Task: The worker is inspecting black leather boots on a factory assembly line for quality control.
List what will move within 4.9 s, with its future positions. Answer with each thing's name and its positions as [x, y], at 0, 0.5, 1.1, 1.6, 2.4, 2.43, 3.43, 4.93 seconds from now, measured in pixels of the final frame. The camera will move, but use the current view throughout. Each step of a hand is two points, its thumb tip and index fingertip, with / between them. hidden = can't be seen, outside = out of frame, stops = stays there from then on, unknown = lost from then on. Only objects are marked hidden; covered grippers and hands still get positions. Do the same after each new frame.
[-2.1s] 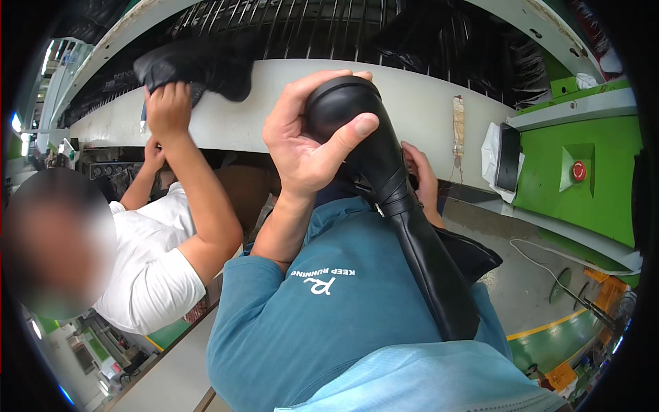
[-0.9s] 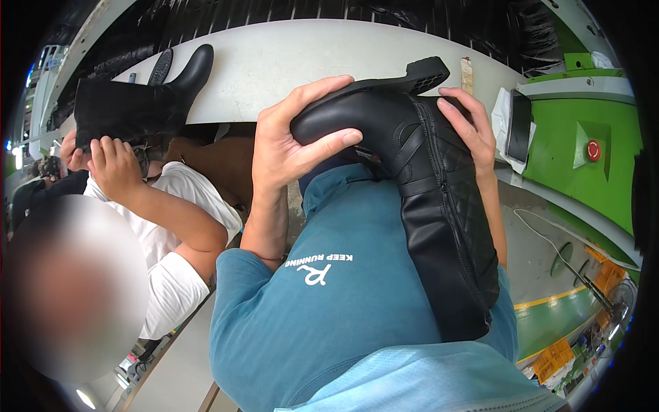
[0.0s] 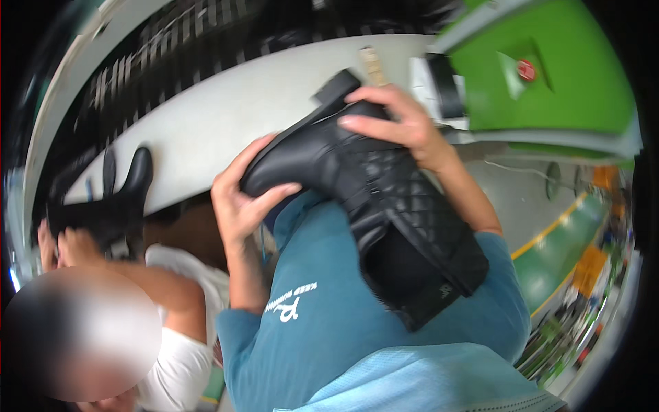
black quilted leather boot with sole: [381, 191] [328, 85] [295, 99] [279, 106] [285, 106] [284, 105] [263, 96] [302, 86]
left hand: [295, 187]/[269, 139] [271, 186]/[243, 138] [289, 183]/[270, 156] [298, 183]/[275, 155] [293, 184]/[274, 158] [292, 183]/[273, 159] [305, 165]/[288, 152] [294, 147]/[271, 151]
right hand: [368, 143]/[344, 123] [347, 136]/[336, 105] [330, 89]/[335, 78] [310, 171]/[288, 160] [300, 172]/[287, 156] [299, 172]/[284, 153] [314, 151]/[303, 143] [323, 78]/[326, 53]

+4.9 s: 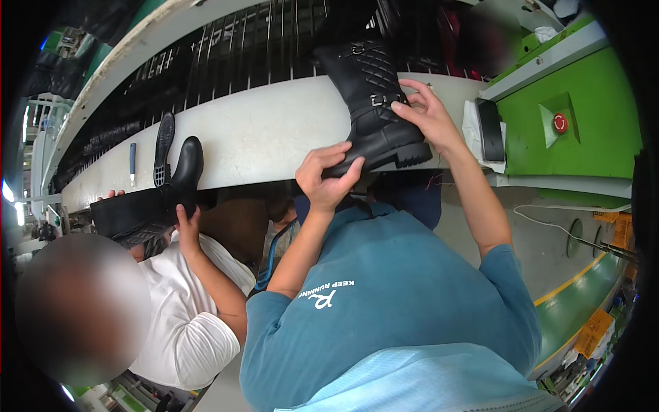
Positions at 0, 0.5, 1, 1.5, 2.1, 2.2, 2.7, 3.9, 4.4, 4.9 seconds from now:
black quilted leather boot with sole: [376, 108] [249, 136] [320, 116] [330, 123] [339, 132] [338, 132] [338, 132] [326, 153] [347, 150] [309, 148]
left hand: [359, 160]/[339, 158] [390, 158]/[391, 86] [338, 127]/[315, 92] [349, 150]/[324, 104] [358, 159]/[342, 112] [359, 158]/[343, 112] [352, 161]/[344, 113] [345, 191]/[324, 163] [369, 179]/[354, 136] [384, 168]/[368, 138]
right hand: [394, 106]/[398, 83] [384, 146]/[368, 103] [420, 87]/[388, 72] [404, 100]/[385, 88] [417, 110]/[385, 96] [418, 111]/[385, 96] [392, 133]/[391, 104] [368, 173]/[371, 162] [386, 168]/[382, 150] [387, 162]/[389, 147]

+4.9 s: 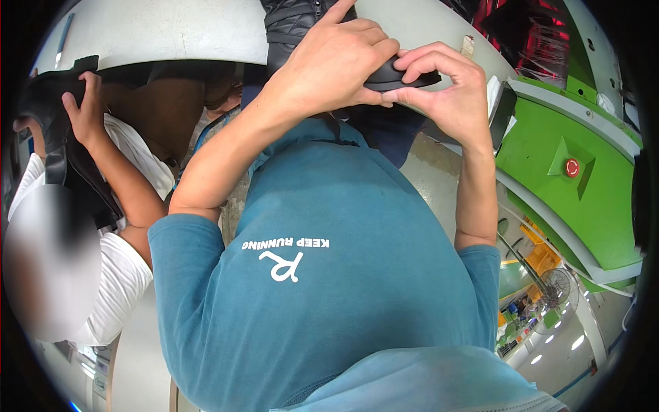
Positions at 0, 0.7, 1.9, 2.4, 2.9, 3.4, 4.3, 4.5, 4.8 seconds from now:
black quilted leather boot with sole: [299, 31] [360, 43] [342, 18] [340, 22] outside outside hidden hidden hidden
left hand: [392, 98]/[390, 53] [314, 86]/[241, 22] [299, 80]/[266, 51] [262, 95]/[234, 55] [342, 105]/[293, 26] [265, 16]/[235, 1] unknown
right hand: [396, 91]/[410, 76] [376, 108]/[411, 49] [343, 53]/[401, 8] [339, 23]/outside [327, 89]/[378, 14] [364, 52]/[388, 24] [347, 61]/[354, 48] stops

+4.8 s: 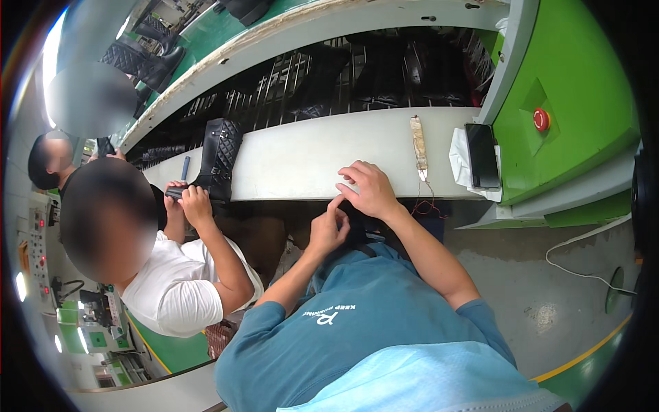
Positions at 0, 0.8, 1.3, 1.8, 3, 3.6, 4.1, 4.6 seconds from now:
left hand: [346, 217]/[344, 194] [351, 251]/[352, 245] [349, 242]/[352, 237] [353, 235]/[351, 235] [354, 197]/[350, 193] [361, 112]/[356, 115] [361, 107]/[357, 106] [366, 109]/[365, 106]
right hand: [343, 185]/[345, 175] [345, 183]/[347, 175] [347, 184]/[348, 174] [350, 184]/[350, 175] [336, 163]/[335, 153] [345, 100]/[348, 97] [346, 101]/[349, 92] [354, 100]/[356, 93]

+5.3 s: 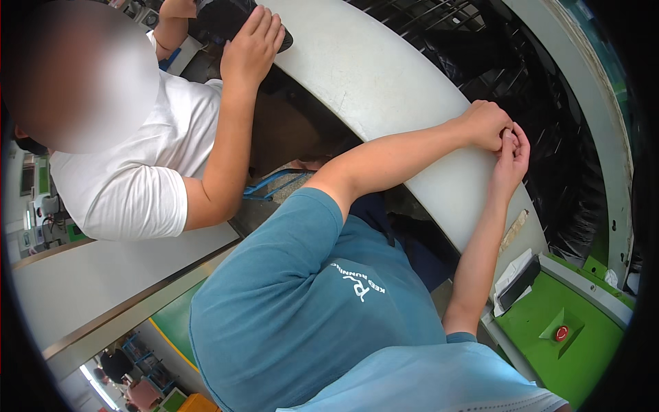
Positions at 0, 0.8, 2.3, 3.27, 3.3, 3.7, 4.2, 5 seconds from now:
right hand: [507, 130]/[511, 123] [505, 130]/[509, 122] [495, 125]/[501, 119] stops

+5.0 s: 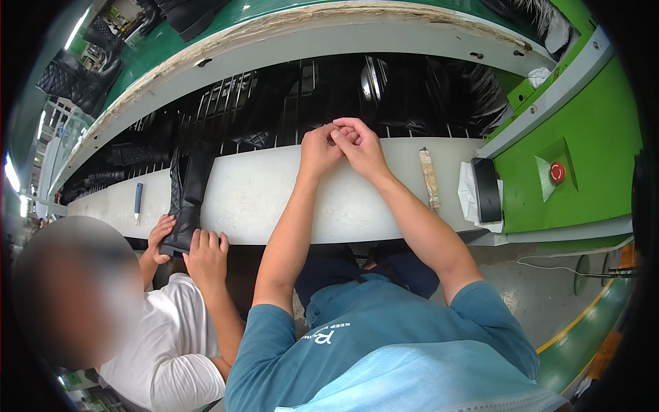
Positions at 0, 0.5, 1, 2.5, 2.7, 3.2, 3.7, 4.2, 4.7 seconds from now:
black quilted leather boot without sole: [262, 109] [262, 109] [262, 109] [250, 100] [248, 102] [259, 112] [229, 170] [232, 373] [231, 382]
left hand: [350, 136]/[344, 130] [345, 136]/[343, 131] [346, 137]/[343, 131] [281, 105]/[264, 99] [267, 110]/[241, 105] [256, 101]/[242, 111] [247, 93]/[259, 109] [303, 161]/[328, 170] [373, 157]/[350, 180]
right hand: [333, 133]/[334, 124] [334, 133]/[335, 123] [335, 133]/[336, 123] [337, 131]/[336, 133] [336, 132]/[335, 135] [330, 134]/[332, 136] [338, 133]/[338, 132] [369, 144]/[357, 141] [369, 163]/[349, 155]

